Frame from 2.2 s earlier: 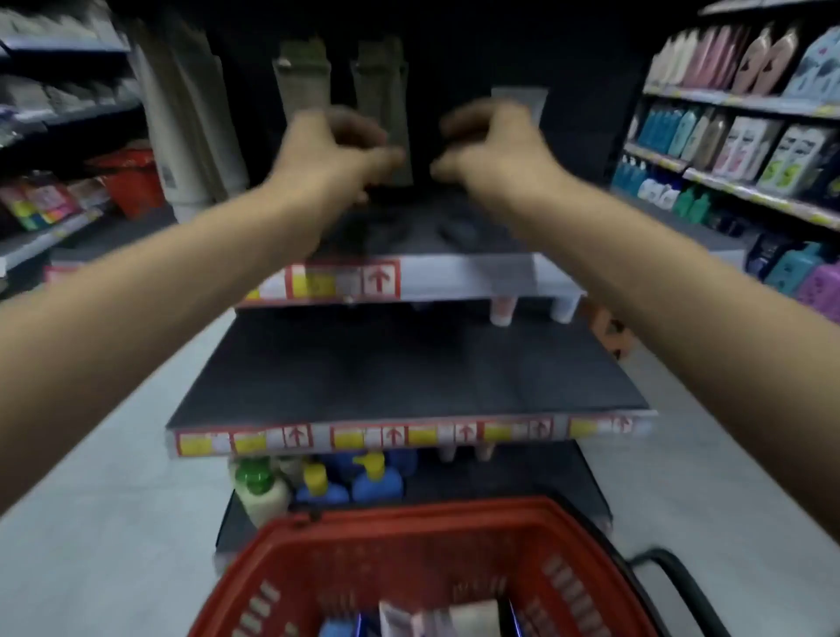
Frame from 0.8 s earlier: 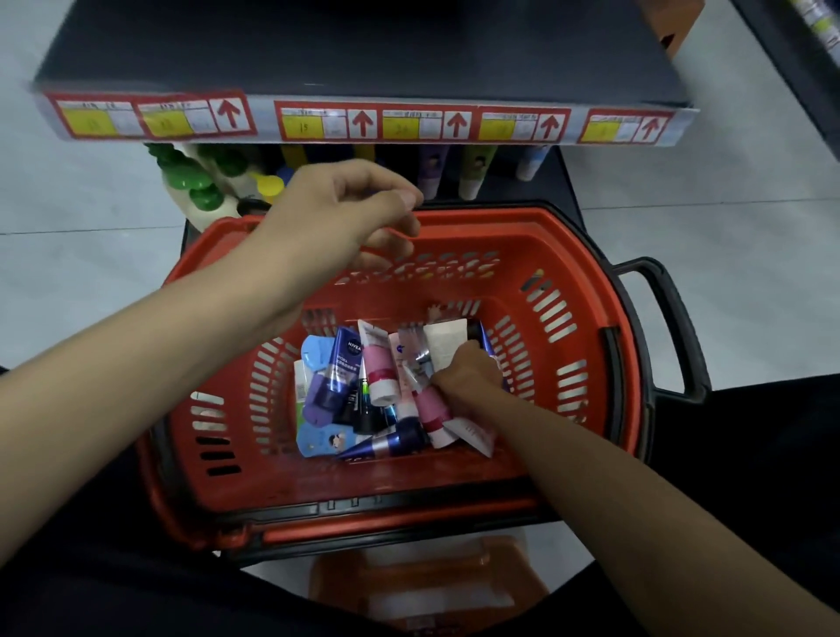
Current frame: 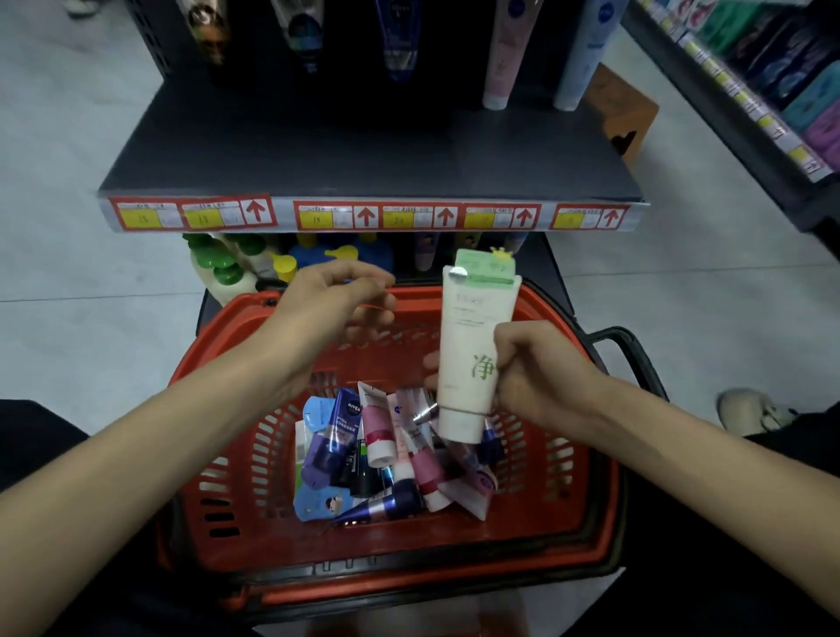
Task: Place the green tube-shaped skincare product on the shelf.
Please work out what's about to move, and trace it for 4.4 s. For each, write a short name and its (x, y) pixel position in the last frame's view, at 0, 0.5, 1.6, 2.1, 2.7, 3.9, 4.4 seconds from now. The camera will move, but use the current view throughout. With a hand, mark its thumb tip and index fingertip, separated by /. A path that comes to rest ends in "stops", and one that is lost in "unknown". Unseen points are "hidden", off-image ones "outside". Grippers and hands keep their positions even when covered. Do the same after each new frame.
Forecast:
white tube with green top: (472, 348) (463, 269) outside outside outside outside outside
left hand: (376, 283)/(390, 284) (430, 290)/(446, 279) outside outside outside outside outside
right hand: (492, 363)/(439, 339) (482, 284)/(445, 264) outside outside outside outside outside

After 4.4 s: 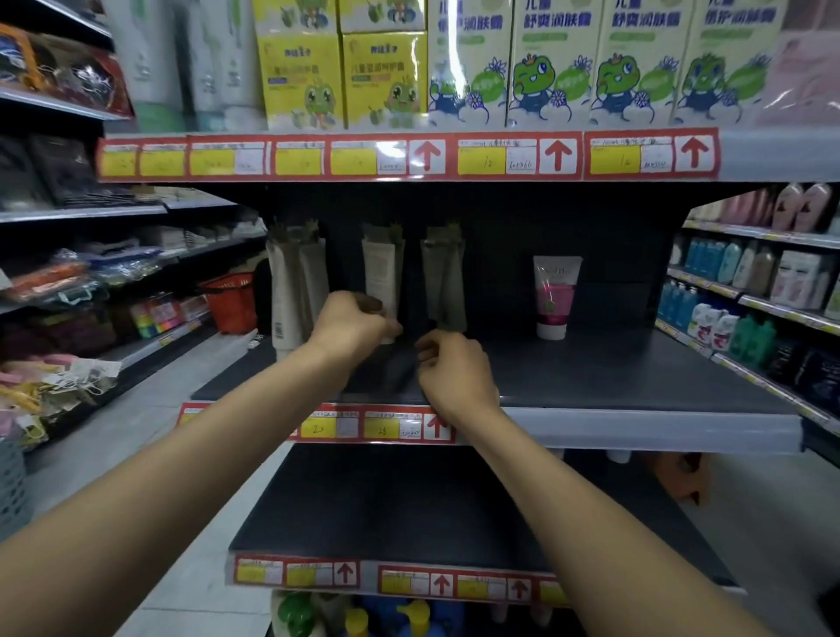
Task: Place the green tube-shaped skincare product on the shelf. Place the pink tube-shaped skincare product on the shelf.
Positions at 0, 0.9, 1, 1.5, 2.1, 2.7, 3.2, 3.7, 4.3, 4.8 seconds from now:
left hand: (398, 326)/(381, 306) (441, 607)/(451, 587) outside/(461, 632) outside outside outside outside outside outside outside
right hand: (431, 365)/(419, 345) outside/(523, 634) outside outside outside outside outside outside outside outside

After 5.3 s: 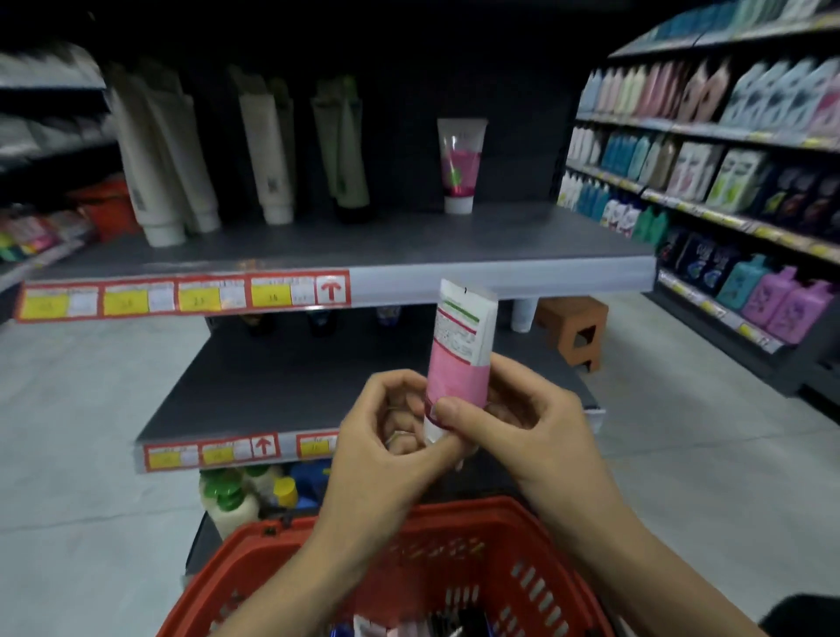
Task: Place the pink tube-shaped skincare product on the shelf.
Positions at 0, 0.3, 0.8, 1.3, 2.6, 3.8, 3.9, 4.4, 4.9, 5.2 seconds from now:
pink Softto tube with green badge: (459, 361) (508, 215) (480, 157) (441, 178) stops
pink Softto tube with green badge: outside outside outside outside outside outside outside (405, 585) (440, 541) (465, 439)
left hand: (484, 437)/(436, 393) (500, 286)/(472, 251) (516, 185)/(480, 172) (468, 207)/(438, 195) (400, 491)/(411, 470) (340, 554)/(356, 543) (336, 550)/(352, 539) (355, 510)/(383, 514) (386, 509)/(410, 503) (439, 461)/(437, 426)
right hand: (442, 413)/(450, 356) (502, 265)/(507, 229) (490, 178)/(490, 157) (517, 216)/(522, 177) (459, 501)/(448, 438) outside outside (435, 632)/(386, 613) (450, 541)/(400, 555) (482, 462)/(445, 426)

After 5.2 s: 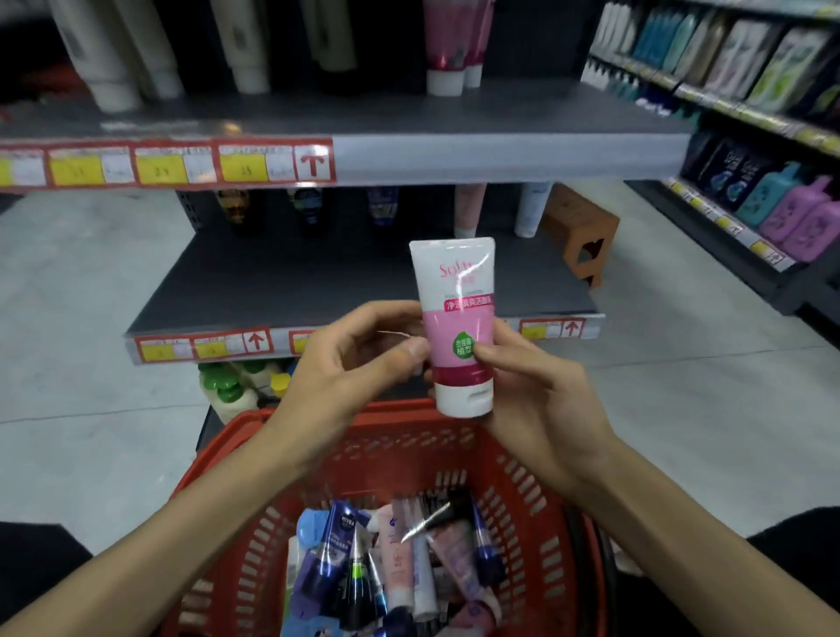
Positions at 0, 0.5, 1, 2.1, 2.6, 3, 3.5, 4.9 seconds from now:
pink Softto tube with green badge: (458, 328) (605, 25) (540, 9) (501, 43) stops
pink Softto tube with blue badge: (472, 617) (472, 617) (472, 617) (472, 617) (472, 617) (472, 617) (464, 626) (390, 375)
left hand: (428, 343)/(428, 312) (552, 34)/(573, 18) outside (465, 45)/(478, 25) (428, 344)/(443, 324) (409, 499)/(431, 491) (506, 613)/(475, 618) (363, 372)/(378, 358)
right hand: (474, 347)/(437, 313) (547, 71)/(574, 12) (513, 66)/(541, 3) (516, 57)/(548, 14) (468, 395)/(468, 350) (459, 533)/(451, 496) (481, 504)/(462, 483) (397, 443)/(396, 398)

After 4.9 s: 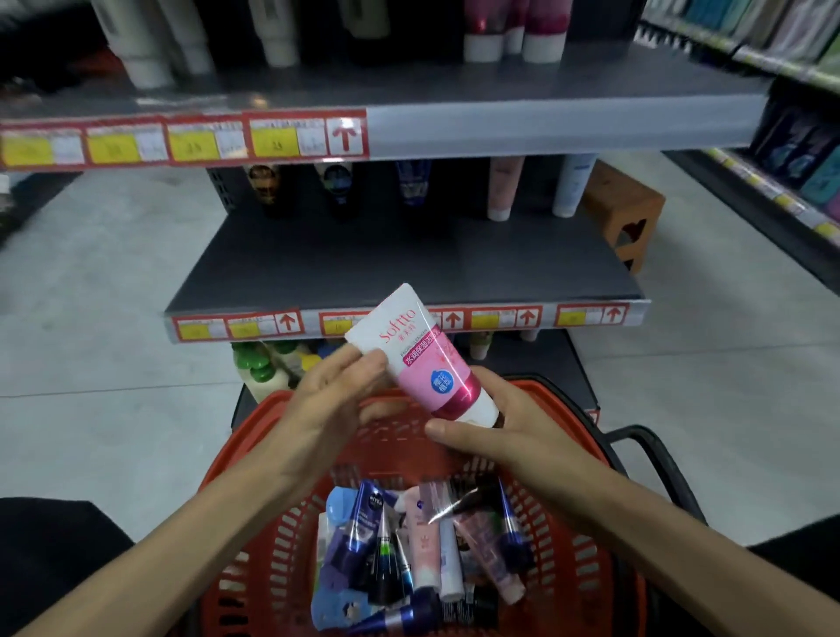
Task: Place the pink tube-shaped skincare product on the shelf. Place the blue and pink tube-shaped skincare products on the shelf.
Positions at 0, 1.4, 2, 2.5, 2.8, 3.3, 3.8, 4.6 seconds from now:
pink Softto tube with blue badge: (424, 360) outside outside outside outside outside outside hidden
left hand: (398, 357)/(411, 343) outside (561, 4)/outside (557, 17)/outside outside (547, 126)/(541, 112) (385, 319)/(394, 309) (338, 405)/(352, 407)
right hand: (431, 430)/(430, 384) (605, 53)/(552, 76) (657, 156)/(657, 119) (664, 135)/(654, 104) (674, 129)/(654, 98) (618, 173)/(608, 135) (505, 327)/(492, 301) (426, 447)/(421, 434)

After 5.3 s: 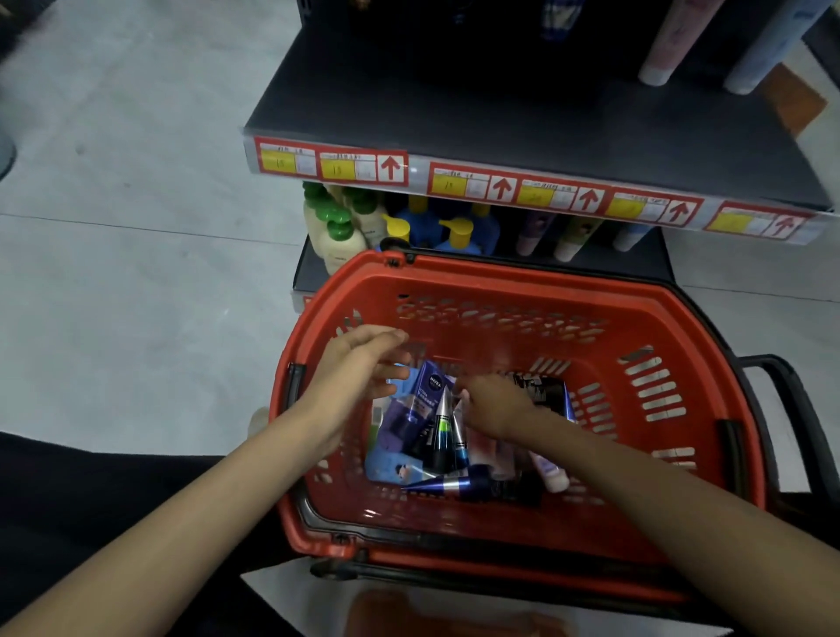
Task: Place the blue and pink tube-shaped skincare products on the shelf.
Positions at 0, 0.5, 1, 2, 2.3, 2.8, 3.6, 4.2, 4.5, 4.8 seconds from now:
pale pink Nivea tube: (478, 421) (478, 421) (478, 421) (478, 421) (480, 416) (481, 416) (586, 362) (451, 421) (434, 426) (434, 423)
pale blue Nivea tube: (505, 440) (505, 440) (505, 440) (505, 440) (505, 440) (505, 440) (505, 440) (502, 437) (496, 409) (489, 424)
silver and black tube: (535, 390) (535, 390) (535, 390) (526, 421) (537, 417) stops
left hand: (401, 335)/(409, 339) (394, 333)/(406, 334) (402, 343)/(412, 343) (406, 343)/(415, 345) (411, 344)/(423, 347) (433, 337)/(444, 339) (586, 375)/(582, 370) (461, 425)/(446, 420) (437, 430)/(429, 424) (425, 431)/(427, 422)
right hand: (467, 406)/(455, 393) (422, 440)/(400, 409) (493, 446)/(478, 421) (504, 435)/(538, 410) (465, 426)/(492, 418) (462, 431)/(486, 410) (577, 406)/(597, 385) (512, 439)/(513, 434) (475, 430)/(482, 428) (483, 422)/(496, 418)

